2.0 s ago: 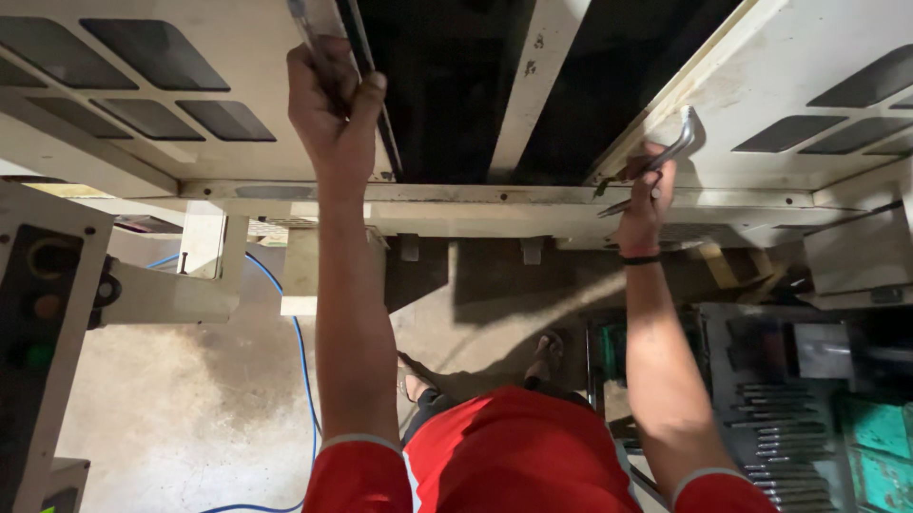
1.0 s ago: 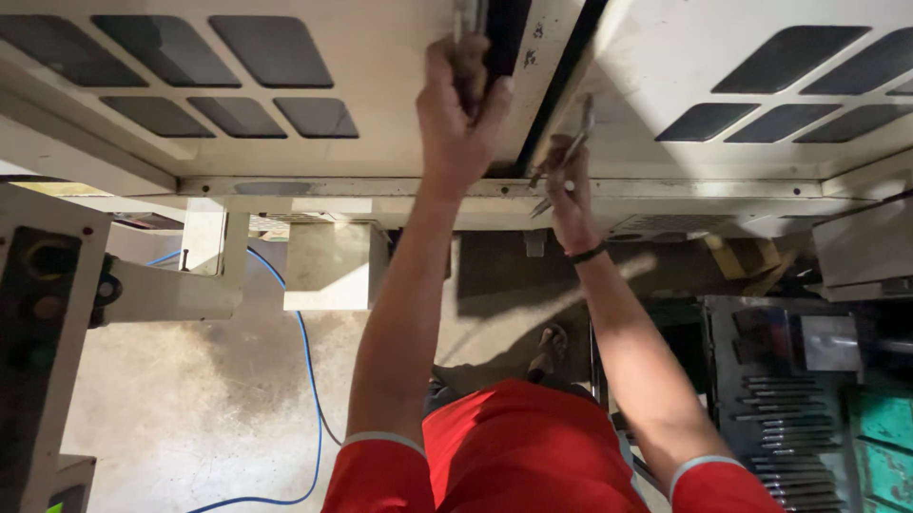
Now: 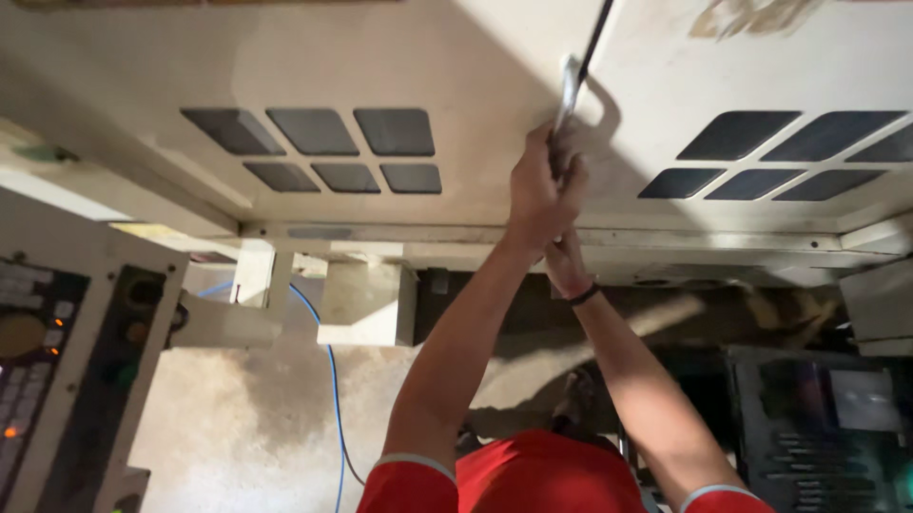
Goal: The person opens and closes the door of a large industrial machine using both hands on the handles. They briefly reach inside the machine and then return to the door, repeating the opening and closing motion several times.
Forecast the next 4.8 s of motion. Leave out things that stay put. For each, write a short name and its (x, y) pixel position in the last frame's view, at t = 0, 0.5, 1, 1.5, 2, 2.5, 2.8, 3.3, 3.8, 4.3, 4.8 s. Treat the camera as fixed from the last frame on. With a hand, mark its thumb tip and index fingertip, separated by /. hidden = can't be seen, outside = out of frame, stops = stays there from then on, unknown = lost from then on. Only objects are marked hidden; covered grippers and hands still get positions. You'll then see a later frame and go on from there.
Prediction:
cream sliding machine door with windows: (342, 100) (296, 29) (299, 32) (301, 38) (302, 47) (303, 47) (307, 49) (310, 69) (309, 78) (315, 73) (314, 70)
cream sliding machine door with torn sticker: (756, 100) (805, 56) (817, 59) (819, 60) (815, 56) (811, 57) (816, 61) (803, 87) (795, 99) (796, 92) (809, 82)
left hand: (582, 162)/(561, 124) (560, 156)/(543, 126) (562, 162)/(544, 128) (561, 164)/(544, 133) (565, 163)/(545, 128) (560, 159)/(540, 128) (561, 163)/(543, 128) (561, 176)/(543, 149) (558, 188)/(542, 169) (562, 186)/(546, 155) (563, 178)/(543, 134)
right hand: (534, 225)/(541, 188) (524, 212)/(543, 169) (521, 207)/(535, 165) (517, 210)/(530, 164) (520, 210)/(524, 177) (521, 203)/(523, 169) (523, 207)/(524, 170) (524, 230)/(525, 195) (527, 243)/(522, 218) (528, 239)/(522, 217) (521, 225)/(510, 219)

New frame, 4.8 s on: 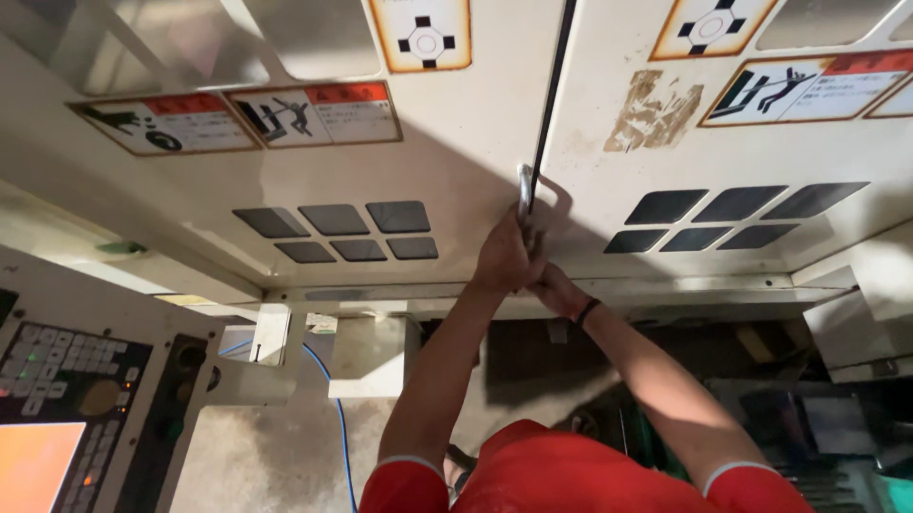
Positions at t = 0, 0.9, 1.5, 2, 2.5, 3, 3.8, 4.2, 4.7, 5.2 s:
cream sliding machine door with windows: (328, 160) (335, 186) (338, 184) (319, 145) (320, 136) (319, 128) (318, 126) (316, 129) (322, 130) (327, 130)
cream sliding machine door with torn sticker: (742, 147) (719, 194) (719, 194) (741, 129) (746, 120) (749, 119) (750, 114) stops
left hand: (544, 235)/(524, 199) (549, 211)/(524, 181) (542, 210)/(520, 180) (544, 220)/(521, 185) (545, 221)/(523, 185) (544, 220)/(523, 180) (544, 219)/(522, 175) (547, 220)/(521, 177) (548, 210)/(525, 170) (550, 206)/(530, 165)
right hand: (513, 277)/(503, 272) (507, 255)/(501, 254) (513, 255)/(514, 226) (514, 259)/(518, 227) (515, 261)/(518, 230) (516, 255)/(514, 237) (524, 251)/(523, 229) (526, 252)/(523, 231) (530, 245)/(517, 237) (527, 241)/(517, 228)

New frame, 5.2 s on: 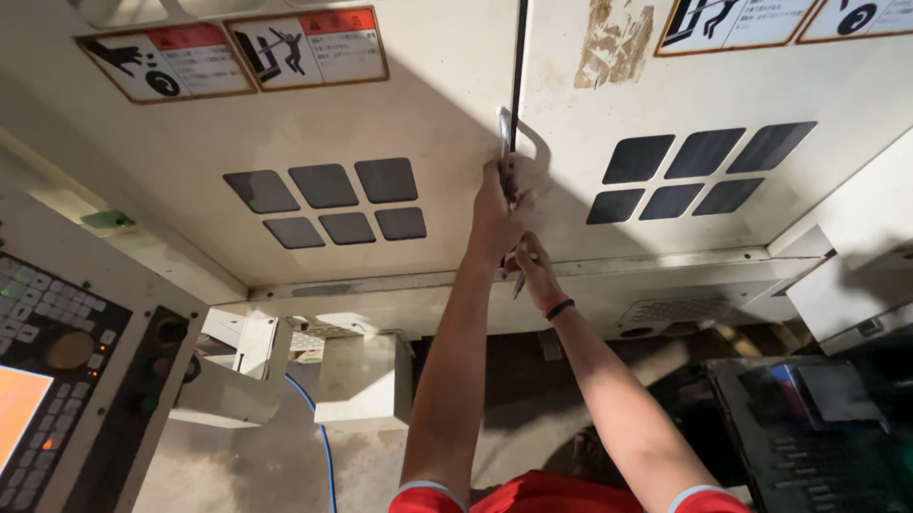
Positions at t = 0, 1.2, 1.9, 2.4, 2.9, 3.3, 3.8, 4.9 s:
cream sliding machine door with windows: (317, 125) (313, 127) (316, 133) (317, 136) (314, 132) (317, 136) (321, 139) (324, 144)
cream sliding machine door with torn sticker: (710, 97) (704, 108) (704, 110) (702, 108) (704, 111) (702, 117) (697, 111) (676, 118)
right hand: (513, 235)/(503, 225) (513, 243)/(501, 231) (519, 252)/(506, 249) (517, 255)/(507, 252) (515, 252)/(503, 243) (514, 253)/(506, 244) (516, 249)/(509, 246) (521, 248)/(518, 226)

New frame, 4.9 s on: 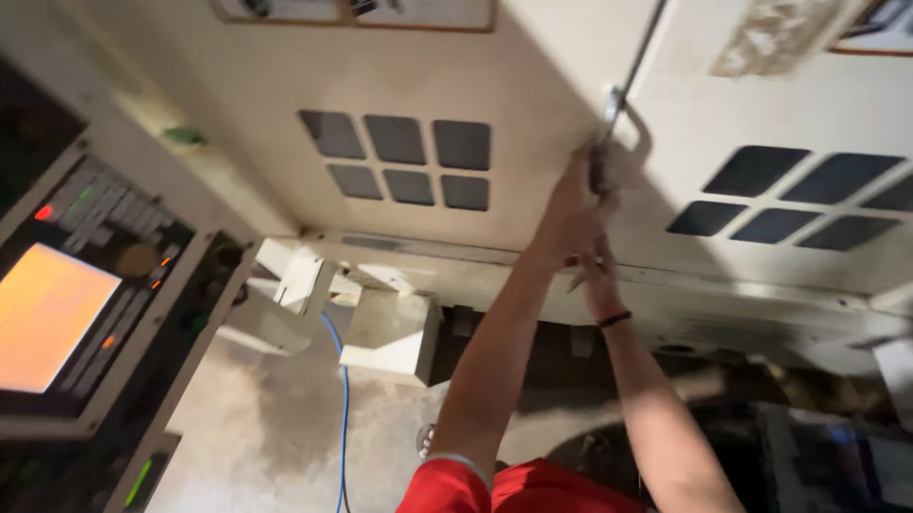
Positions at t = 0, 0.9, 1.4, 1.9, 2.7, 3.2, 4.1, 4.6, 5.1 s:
cream sliding machine door with windows: (399, 93) (460, 96) (406, 135) (313, 121) (242, 107) (199, 79) (185, 85) stops
cream sliding machine door with torn sticker: (799, 128) (704, 158) (768, 157) (813, 206) (763, 244) hidden hidden hidden hidden
small metal hand tools: (578, 274) (605, 260) (619, 266) (684, 295) (556, 335) (479, 194) (481, 140) (461, 149) (476, 160)
left hand: (619, 193)/(598, 139) (666, 165)/(646, 112) (575, 166)/(566, 135) (429, 161)/(411, 151) (327, 159)/(312, 154) (316, 185)/(292, 182) (273, 205)/(236, 195) (266, 195)/(233, 192) (267, 195)/(236, 189)
right hand: (580, 239)/(581, 215) (607, 221)/(607, 197) (642, 235)/(628, 230) (726, 274)/(719, 255) (545, 340)/(549, 331) (473, 184)/(473, 185) (504, 114)/(485, 111) (480, 114)/(463, 113) (482, 118)/(489, 111)

